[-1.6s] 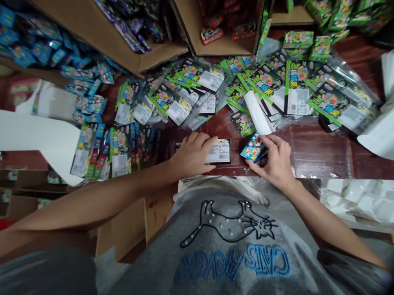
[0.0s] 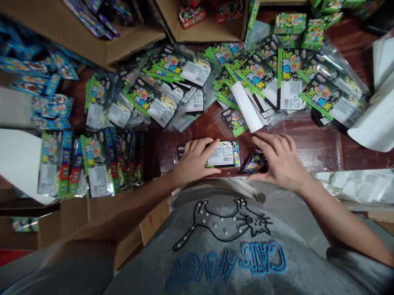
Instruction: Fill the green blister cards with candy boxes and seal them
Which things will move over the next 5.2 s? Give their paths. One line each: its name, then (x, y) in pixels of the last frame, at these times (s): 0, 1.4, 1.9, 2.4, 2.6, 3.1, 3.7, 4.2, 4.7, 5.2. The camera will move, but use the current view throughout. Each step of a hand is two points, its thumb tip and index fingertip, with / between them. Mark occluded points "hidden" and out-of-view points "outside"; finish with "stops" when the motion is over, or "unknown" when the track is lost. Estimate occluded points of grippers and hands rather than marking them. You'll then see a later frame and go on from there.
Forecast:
green blister card pouch: (212, 154) (205, 156) (205, 156) (205, 156) (205, 156) (203, 155) (218, 162) (217, 160) (233, 149) (231, 161)
red candy box: hidden outside (234, 27) (240, 61) (262, 155) (263, 157) (245, 166) hidden hidden hidden
green candy box: (314, 34) (314, 34) (308, 40) (295, 137) (289, 153) (279, 163) (252, 169) (250, 162) hidden hidden
left hand: (219, 171)/(220, 140) (223, 68)/(223, 58) (222, 19)/(224, 10) (237, 84)/(241, 39) (258, 161)/(265, 138) (241, 178)/(254, 147) (223, 173)/(229, 149) (223, 172)/(231, 148) (235, 167)/(225, 130) (230, 147)/(225, 128)
right hand: (245, 179)/(251, 139) (283, 82)/(292, 60) (296, 58)/(300, 37) (285, 151)/(303, 112) (280, 168)/(299, 129) (264, 173)/(267, 140) (245, 180)/(244, 148) (251, 177)/(246, 149) (251, 164)/(254, 138) (249, 146)/(245, 136)

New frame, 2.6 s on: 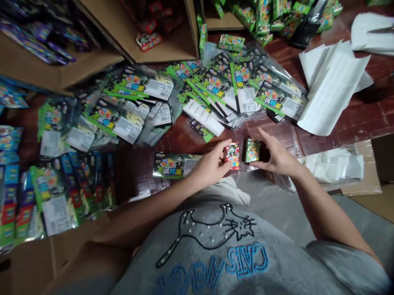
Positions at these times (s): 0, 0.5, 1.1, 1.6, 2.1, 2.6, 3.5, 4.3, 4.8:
green blister card pouch: (179, 166) (177, 165) (196, 169) (194, 168) (205, 154) (204, 166) (195, 171) (208, 166) (206, 164)
red candy box: (232, 156) (234, 158) (219, 169) hidden hidden hidden hidden hidden hidden
green candy box: (253, 150) (247, 159) (224, 170) (222, 164) hidden hidden hidden hidden hidden
left hand: (229, 162)/(231, 139) (217, 181)/(222, 150) (200, 180)/(202, 155) (200, 179)/(203, 154) (210, 171)/(191, 138) (199, 153)/(191, 137) (185, 148)/(186, 148) (204, 143)/(204, 143) (205, 138)/(205, 139)
right hand: (251, 164)/(257, 128) (239, 172)/(234, 141) (221, 182)/(214, 152) (226, 178)/(216, 153) (220, 166)/(218, 141) (215, 149)/(211, 140) (203, 152)/(199, 144) (212, 106)/(215, 111) (199, 106)/(209, 113)

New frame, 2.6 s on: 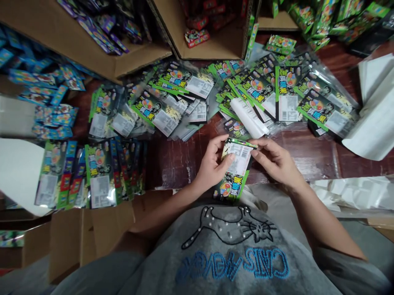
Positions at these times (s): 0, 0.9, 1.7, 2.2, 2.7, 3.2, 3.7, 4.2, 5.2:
green blister card pouch: (234, 170) (226, 172) (239, 169) (235, 166) (237, 173) (228, 174) (231, 166) (212, 183) (201, 195)
small white sticker sheet: (249, 118) (249, 118) (249, 118) (244, 123) (243, 127) stops
left hand: (234, 157)/(228, 139) (222, 149)/(221, 149) (240, 148)/(240, 147) (239, 142)/(239, 142) (237, 153)/(239, 150) (230, 151)/(219, 140) (223, 189)/(215, 153) (208, 163)/(206, 161) (199, 180)/(198, 173)
right hand: (252, 156)/(248, 145) (240, 156)/(238, 148) (256, 111)/(255, 116) (247, 110)/(251, 117) (246, 153)/(241, 132) (255, 161)/(274, 119) (249, 155)/(278, 122) (230, 170)/(241, 137) (216, 171)/(219, 135)

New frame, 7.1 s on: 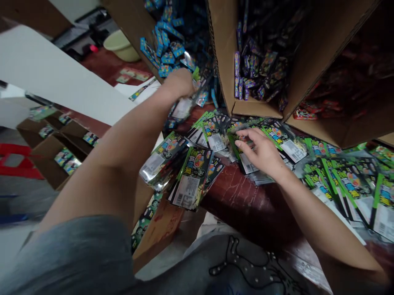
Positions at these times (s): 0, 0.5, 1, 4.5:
green blister card pouch: (185, 102) (277, 223) (323, 272) (278, 201)
left hand: (195, 85)/(180, 79) (280, 221)/(266, 218) (306, 289)/(301, 257) (321, 261)/(348, 245)
right hand: (238, 143)/(235, 135) (292, 220)/(299, 203) (347, 292)/(336, 286) (361, 263)/(354, 250)

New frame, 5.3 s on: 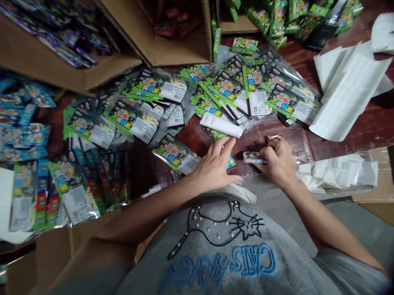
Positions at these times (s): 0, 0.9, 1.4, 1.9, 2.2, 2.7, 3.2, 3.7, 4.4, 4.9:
green blister card pouch: (175, 154) (175, 154) (177, 158) (186, 162) (185, 162) (198, 164) (198, 166) (201, 169) (203, 165) (205, 163)
blue candy box: (230, 162) (231, 157) (227, 156) (227, 156) (227, 156) (235, 156) (238, 146) (226, 168) hidden hidden
purple candy box: (254, 158) (245, 153) (245, 153) (245, 153) (245, 153) (248, 152) (249, 152) (251, 152) (230, 163) hidden
red candy box: (274, 141) (276, 146) (276, 146) (276, 146) (276, 146) (276, 146) (276, 146) (276, 146) (276, 146) (264, 140)
green candy box: (245, 45) (245, 45) (246, 39) (256, 24) (305, 140) (272, 154) (272, 154) (272, 154) (272, 154) (263, 159)
left hand: (236, 173)/(236, 138) (232, 163)/(229, 150) (186, 186)/(199, 161) (192, 179)/(197, 150) (196, 173)/(195, 148) (207, 178)/(202, 148) (208, 180)/(203, 151) (212, 182)/(210, 153) (214, 179)/(211, 150) (213, 177)/(212, 148)
right hand: (254, 159)/(255, 150) (243, 89)/(246, 64) (244, 58)/(249, 38) (254, 28)/(263, 19) (291, 146)/(313, 126) (237, 173)/(231, 150) (229, 163)/(235, 139) (229, 181)/(220, 167) (233, 175)/(224, 157) (260, 172)/(257, 136)

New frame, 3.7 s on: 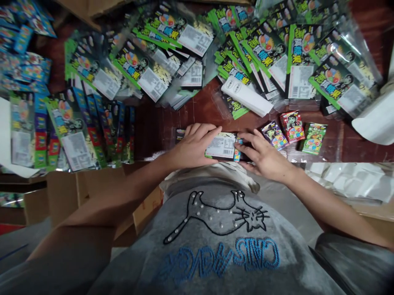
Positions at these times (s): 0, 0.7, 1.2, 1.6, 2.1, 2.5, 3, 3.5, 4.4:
green blister card pouch: (211, 143) (213, 140) (215, 139) (219, 139) (216, 138) (218, 139) (221, 143) (222, 146) (227, 149)
purple candy box: (274, 135) (246, 143) hidden hidden hidden hidden hidden hidden hidden
red candy box: (292, 126) (292, 126) (299, 124) (269, 140) (261, 138) (263, 142) (256, 140) hidden hidden
green candy box: (314, 138) (314, 138) (293, 144) (282, 147) (269, 148) (278, 146) (267, 141) (261, 145) hidden
left hand: (219, 160)/(223, 128) (222, 158)/(226, 125) (221, 156)/(228, 122) (227, 156)/(231, 123) (225, 152)/(228, 119) (226, 156)/(229, 122) (229, 159)/(235, 127) (230, 161)/(238, 129) (219, 120)/(223, 117)
right hand: (239, 162)/(233, 146) (245, 157)/(239, 135) (277, 160)/(288, 116) (263, 158)/(266, 129) (252, 155)/(261, 134) (258, 163)/(258, 139) (254, 169)/(257, 126) (260, 162)/(254, 134) (241, 131)/(249, 117)

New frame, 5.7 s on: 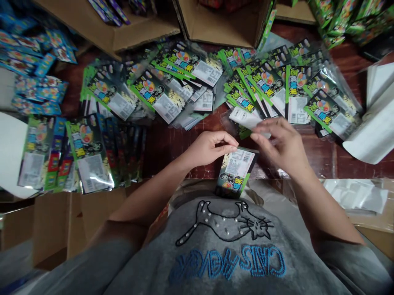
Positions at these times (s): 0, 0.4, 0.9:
green blister card pouch: (236, 171) (234, 161) (236, 158)
small white sticker sheet: (249, 121) (242, 125) (252, 133)
left hand: (237, 150)/(236, 149) (233, 139)/(233, 138) (236, 136)/(236, 136)
right hand: (250, 137)/(249, 132) (232, 123)/(238, 121) (237, 123)/(238, 124)

